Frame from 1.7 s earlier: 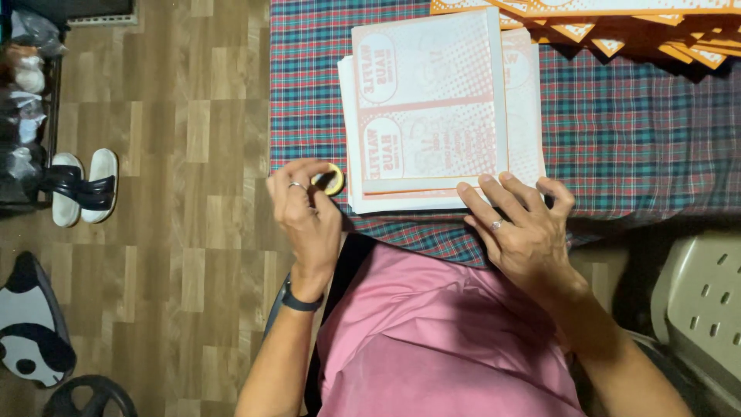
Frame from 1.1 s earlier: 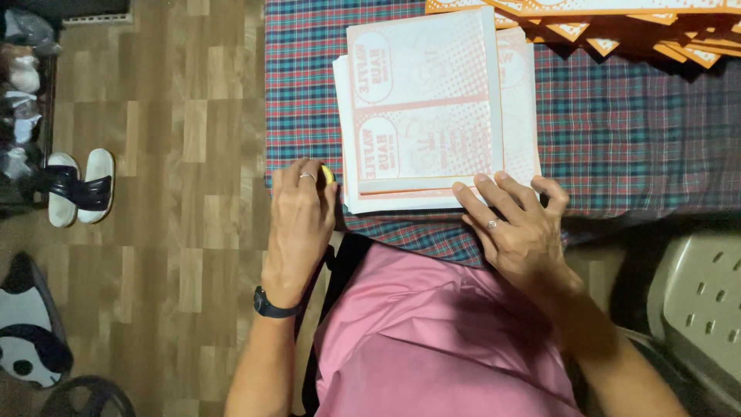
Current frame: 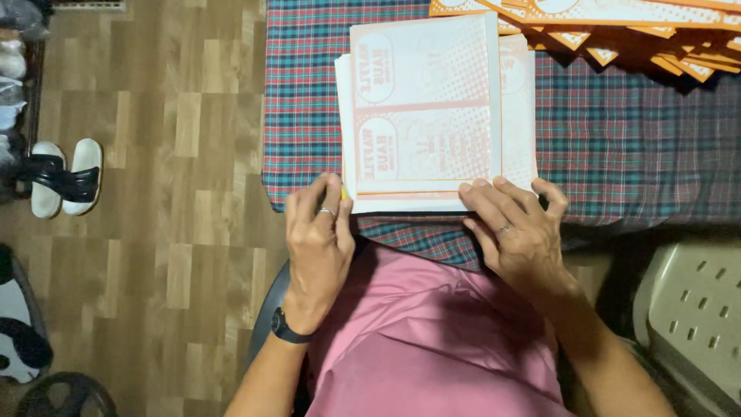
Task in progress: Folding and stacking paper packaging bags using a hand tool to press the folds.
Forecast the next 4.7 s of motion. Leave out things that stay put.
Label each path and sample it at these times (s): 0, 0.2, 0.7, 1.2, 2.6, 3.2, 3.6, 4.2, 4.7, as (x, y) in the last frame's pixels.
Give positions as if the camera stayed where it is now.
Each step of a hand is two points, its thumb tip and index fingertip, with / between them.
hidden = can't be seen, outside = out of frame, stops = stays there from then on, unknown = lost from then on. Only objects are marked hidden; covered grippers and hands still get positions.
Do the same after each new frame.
small round yellow pressing tool: (344, 193) (409, 187) (348, 190) (445, 192) (619, 160) stops
folded orange and white Waffle Haus bag: (425, 107) (425, 107) (425, 107) (425, 107) (418, 129) (445, 221) (459, 248) (443, 242) (444, 242)
left hand: (346, 199)/(339, 177) (414, 194)/(408, 167) (350, 192)/(340, 173) (442, 219)/(422, 187) (481, 215)/(477, 208) (498, 288)/(500, 290) (479, 217)/(478, 191) (448, 193)/(443, 197) (449, 205)/(445, 200)
right hand: (463, 218)/(462, 190) (466, 219)/(473, 185) (465, 221)/(476, 186) (440, 226)/(452, 189) (604, 168)/(627, 149) (514, 206)/(516, 186) (499, 230)/(490, 215) (501, 248)/(500, 249) (505, 246)/(503, 250)

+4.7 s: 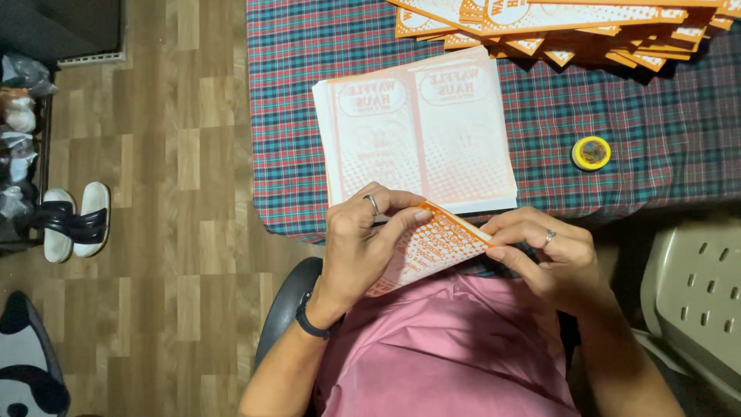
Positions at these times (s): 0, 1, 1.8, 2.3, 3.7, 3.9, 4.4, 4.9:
small round yellow pressing tool: (592, 153) (592, 153) (592, 153) (592, 153) (439, 107) (426, 68) (441, 153) (463, 142)
folded orange and white Waffle Haus bag: (428, 247) (464, 178) (413, 132) (413, 131) (416, 132) (417, 134) (398, 135) (403, 138)
left hand: (427, 211)/(423, 206) (420, 177)/(419, 169) (394, 215)/(398, 201) (398, 209)/(395, 205) (411, 211)/(442, 188) (409, 210)/(442, 188) (399, 200)/(418, 182) (408, 207)/(419, 186)
right hand: (487, 245)/(486, 249) (530, 175)/(533, 170) (458, 191)/(449, 193) (511, 162)/(507, 159) (438, 119)/(440, 99) (423, 80)/(426, 55) (441, 168)/(438, 148) (457, 159)/(462, 136)

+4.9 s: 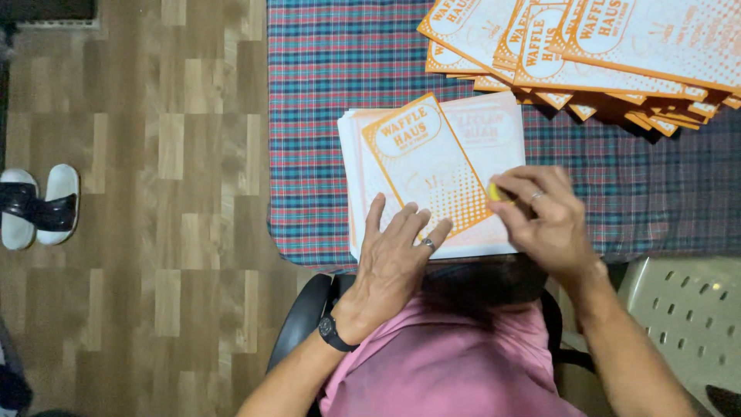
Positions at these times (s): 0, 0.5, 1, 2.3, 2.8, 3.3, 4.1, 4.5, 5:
small round yellow pressing tool: (496, 191) (470, 140) (479, 232) (603, 192) stops
folded orange and white Waffle Haus bag: (428, 171) (447, 180) (450, 187) outside stops
left hand: (433, 245)/(446, 226) (432, 255)/(446, 247) (428, 252)/(435, 222) (472, 253)/(458, 230) (477, 248)/(467, 229) (463, 229)/(453, 222) (465, 233)/(454, 225) (469, 240)/(457, 226) (456, 233)/(450, 226)
right hand: (486, 203)/(493, 182) (460, 152)/(465, 127) (471, 244)/(469, 226) (645, 111)/(660, 100) (511, 212)/(508, 195) (520, 231)/(519, 207) (523, 222)/(528, 216) (515, 211)/(521, 211) (563, 187)/(568, 186)

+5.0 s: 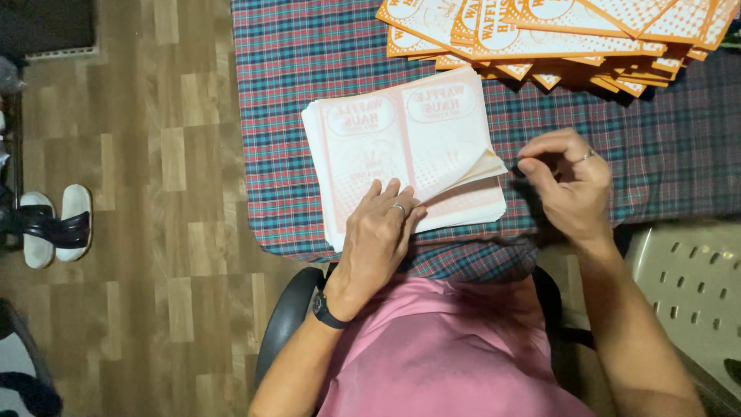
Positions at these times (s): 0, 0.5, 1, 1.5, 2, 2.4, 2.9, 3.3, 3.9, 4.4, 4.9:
bunch of unfolded Waffle Haus printed sheets: (405, 151) (407, 149) (407, 149) (409, 150) (407, 151) (411, 158) (414, 160) (429, 147) (421, 168) (420, 160) (417, 138)
left hand: (420, 211)/(414, 204) (419, 204)/(409, 190) (420, 204)/(408, 190) (424, 203)/(411, 197) (426, 210)/(415, 204) (438, 233)/(418, 211) (335, 155)/(329, 178) (369, 169)/(357, 151) (372, 177)/(357, 159) (371, 177)/(356, 159) (359, 161)/(352, 152)
right hand: (522, 156)/(527, 155) (492, 200)/(492, 184) (492, 200)/(490, 188) (489, 189)/(488, 184) (518, 144)/(501, 179) (470, 176)/(474, 149) (496, 155)/(511, 145) (494, 169)/(504, 161) (472, 164)/(483, 154) (466, 166)/(479, 151) (491, 167)/(497, 153)

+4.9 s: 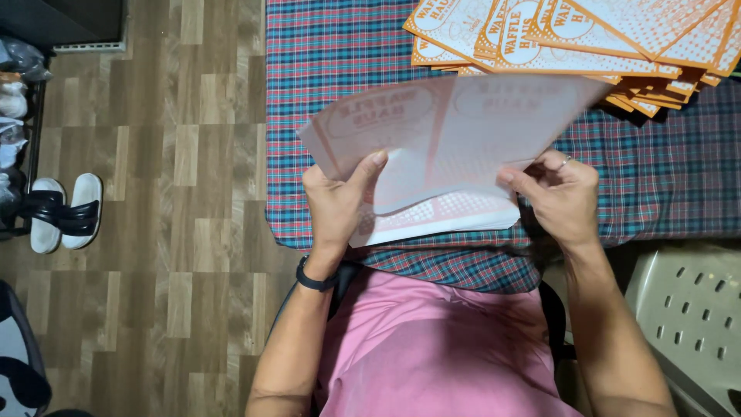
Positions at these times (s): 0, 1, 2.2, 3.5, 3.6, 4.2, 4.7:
bunch of unfolded Waffle Haus printed sheets: (440, 139) (427, 147) (431, 154) (428, 148) stops
left hand: (384, 157)/(377, 148) (426, 213)/(425, 209) (384, 225)/(372, 226) (373, 214)/(357, 223) stops
right hand: (507, 174)/(514, 160) (499, 180)/(504, 169) (447, 215)/(448, 216) (449, 202)/(447, 197) stops

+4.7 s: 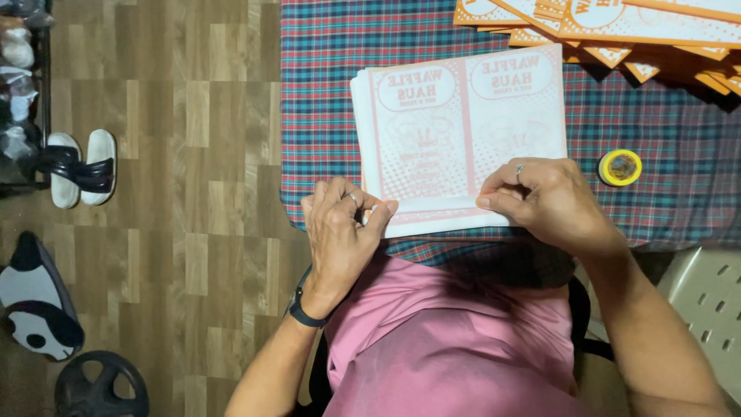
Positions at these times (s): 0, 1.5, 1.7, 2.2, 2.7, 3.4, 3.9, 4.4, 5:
bunch of unfolded Waffle Haus printed sheets: (467, 133) (505, 184) (523, 176) (566, 185) (567, 169) (598, 95) (611, 132) (475, 171) (492, 156)
blank white paper sheet: hidden hidden hidden hidden (518, 163) outside (367, 22) (339, 17) (371, 1)
left hand: (395, 208)/(377, 216) (416, 174)/(397, 147) (417, 168)/(402, 158) (449, 166)/(454, 152) (444, 139)/(444, 133) outside (340, 67)/(358, 66) (314, 55)/(346, 57) (391, 52)/(384, 63)
right hand: (487, 200)/(485, 193) (559, 179)/(571, 149) (578, 180)/(595, 146) (631, 191)/(647, 163) (640, 192)/(661, 156) (721, 136)/outside (625, 253)/(597, 223) (499, 256)/(486, 245) (511, 252)/(495, 236)

